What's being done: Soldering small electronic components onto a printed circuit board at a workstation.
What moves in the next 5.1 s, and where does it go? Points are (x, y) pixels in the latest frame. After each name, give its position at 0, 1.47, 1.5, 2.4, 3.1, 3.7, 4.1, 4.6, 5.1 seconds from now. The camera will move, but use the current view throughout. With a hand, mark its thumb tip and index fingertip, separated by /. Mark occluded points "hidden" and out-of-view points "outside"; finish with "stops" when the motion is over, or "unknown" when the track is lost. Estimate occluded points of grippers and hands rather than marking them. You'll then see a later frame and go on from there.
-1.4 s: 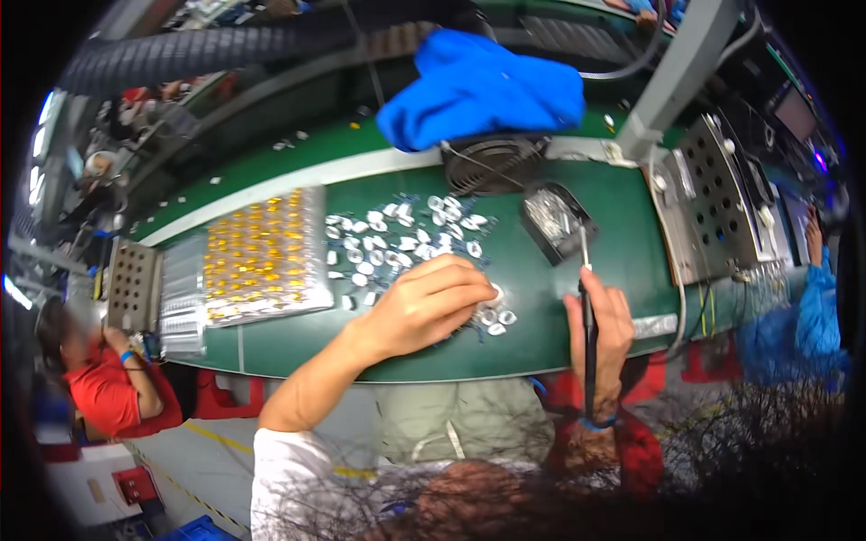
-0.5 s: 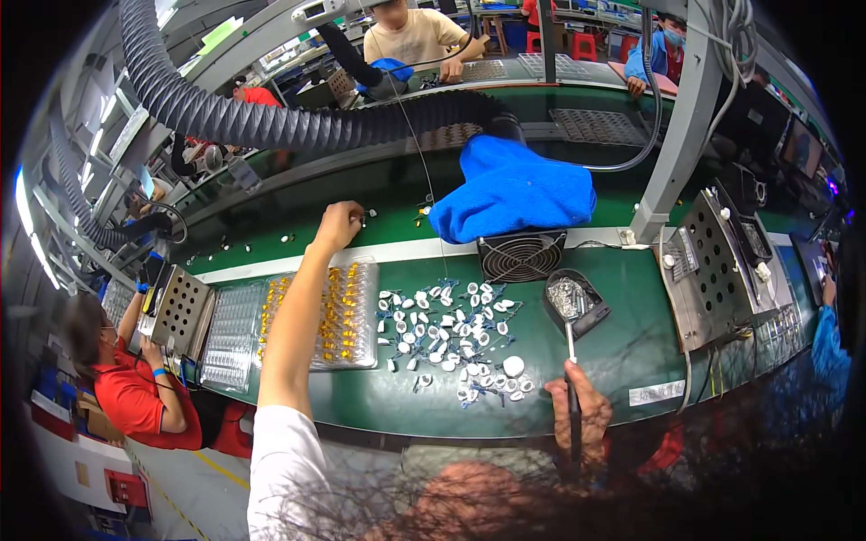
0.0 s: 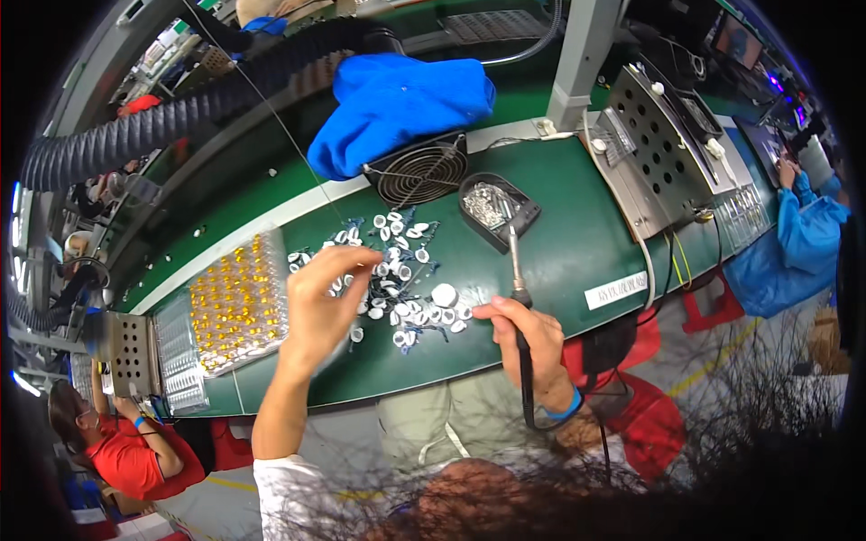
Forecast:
black-handled soldering iron: (522, 318) (501, 320) (502, 320) (532, 358) (512, 359) (524, 354) (512, 357) (516, 357) (522, 353)
white earbud shell with circuit board: (377, 265) (448, 295) stops
small yellow button component: hidden (257, 269) (259, 266) (438, 288) (440, 293) stops
left hand: (365, 270)/(373, 255) (258, 278)/(254, 262) (263, 277)/(259, 260) (437, 298)/(442, 283) (439, 300)/(444, 283) stops
right hand: (497, 317)/(497, 294) (476, 320)/(467, 299) (476, 321)/(468, 298) (500, 360)/(516, 325) (486, 362)/(502, 336) (495, 362)/(515, 334) (487, 365)/(504, 337) (490, 363)/(507, 336) (497, 364)/(514, 331)

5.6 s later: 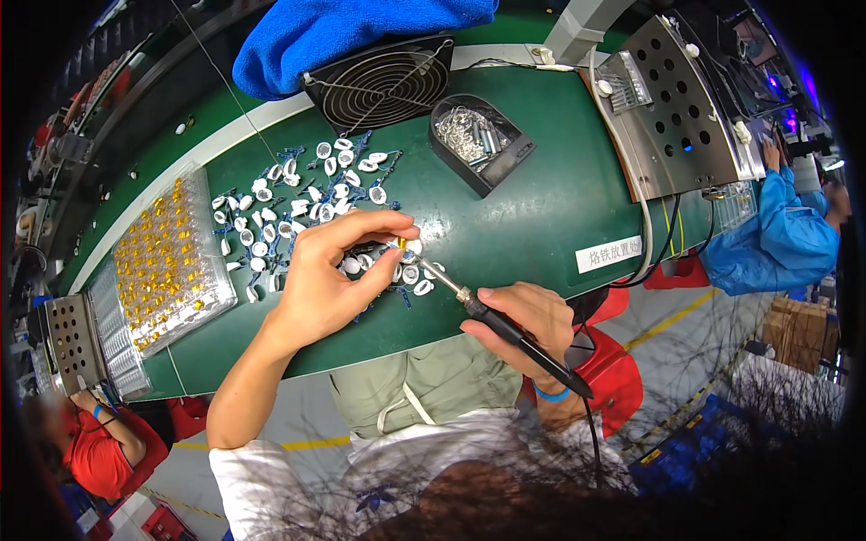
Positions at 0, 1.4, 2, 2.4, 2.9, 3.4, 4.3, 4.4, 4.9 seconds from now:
black-handled soldering iron: (490, 318) (489, 319) (488, 319) (494, 317) (490, 320) (522, 292) (533, 247) (530, 249) (534, 262)
white earbud shell with circuit board: (411, 248) (411, 248) (411, 248) (411, 248) (411, 248) (410, 244) (138, 140) stops
small yellow button component: (401, 242) hidden (402, 242) (403, 243) (404, 244) (398, 239) (160, 137) (148, 132) (148, 132)
right hand: (460, 328)/(481, 293) (459, 326)/(481, 294) (458, 328)/(481, 292) (461, 328)/(485, 293) (460, 330)/(484, 294) (488, 297)/(510, 257) (506, 251)/(516, 216) (506, 251)/(518, 216) (509, 269)/(519, 234)

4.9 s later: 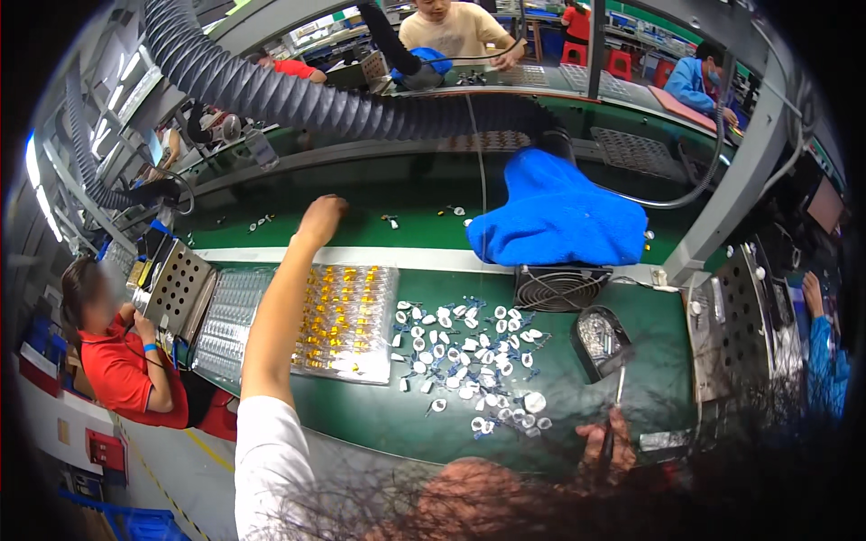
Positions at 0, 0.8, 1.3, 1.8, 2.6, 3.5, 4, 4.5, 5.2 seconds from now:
black-handled soldering iron: (610, 430) (575, 422) (566, 426) (572, 424) (578, 472) (555, 469) (564, 469) (567, 473) (556, 468)
small yellow button component: hidden hidden hidden hidden (523, 376) (527, 394) stops
left hand: (338, 213)/(344, 207) (519, 387)/(521, 381) (390, 331)/(399, 321) (341, 317)/(346, 304) (515, 382)/(523, 372) (522, 394)/(529, 383) stops
right hand: (591, 432)/(607, 408) (553, 419)/(559, 408) (542, 422)/(545, 410) (546, 420)/(555, 408) (556, 472)/(585, 441) (534, 463)/(558, 448) (540, 466)/(569, 450) (544, 469)/(573, 453) (533, 466)/(563, 449)

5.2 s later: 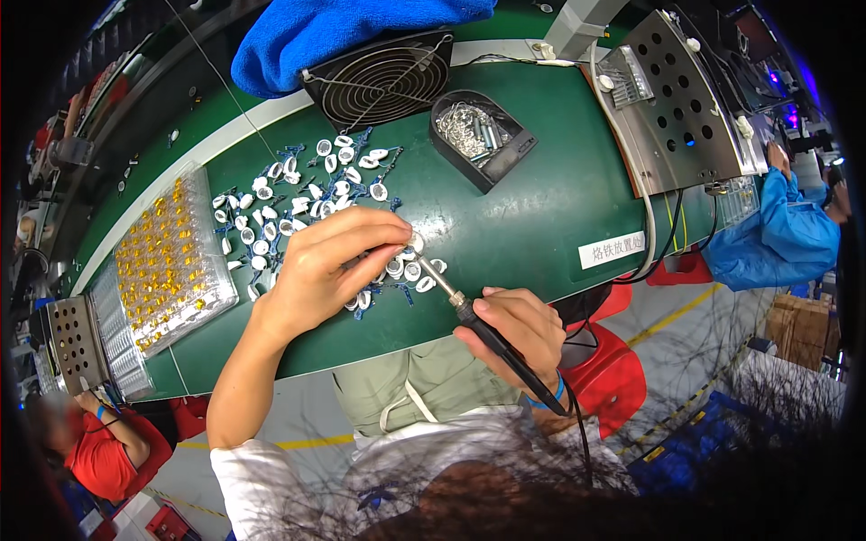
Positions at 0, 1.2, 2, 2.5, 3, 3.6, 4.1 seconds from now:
black-handled soldering iron: (482, 329) (542, 268) (508, 269) (496, 289) (457, 267) (471, 257) (480, 256)
white earbud shell with circuit board: (414, 242) (411, 237) (246, 88) hidden hidden hidden hidden
small yellow button component: (406, 242) hidden (230, 88) hidden hidden hidden hidden
white earbud shell with circuit board: hidden hidden (211, 113) (318, 231) (403, 238) (412, 236) (417, 234)
left hand: (392, 249)/(404, 233) (390, 267)/(404, 249) (199, 114)/(201, 101) (307, 230)/(308, 224) (391, 233)/(386, 226) (170, 261)/(164, 250) (169, 254)/(161, 237)
right hand: (453, 331)/(479, 303) (499, 264)/(522, 222) (481, 262)/(495, 225) (465, 280)/(487, 239) (432, 272)/(425, 254) (439, 267)/(433, 250) (460, 262)/(435, 240)

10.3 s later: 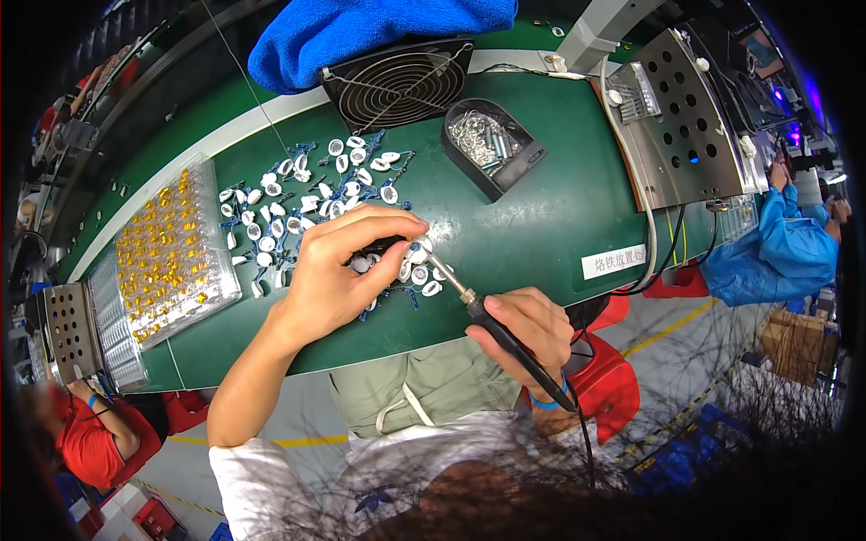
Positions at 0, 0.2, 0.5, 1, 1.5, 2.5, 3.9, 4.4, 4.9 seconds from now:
black-handled soldering iron: (491, 325) (490, 324) (488, 322) (492, 325) (487, 324) (487, 328) (560, 260) (549, 274) (557, 277)
small yellow button component: (409, 239) (409, 240) (410, 241) (409, 241) (411, 242) hidden (216, 72) stops
right hand: (466, 329)/(488, 298) (466, 328)/(486, 298) (465, 326)/(485, 296) (466, 329)/(488, 299) (464, 327)/(484, 299) (464, 329)/(485, 301) (538, 270)/(562, 231) (525, 270)/(547, 240) (530, 263)/(551, 234)

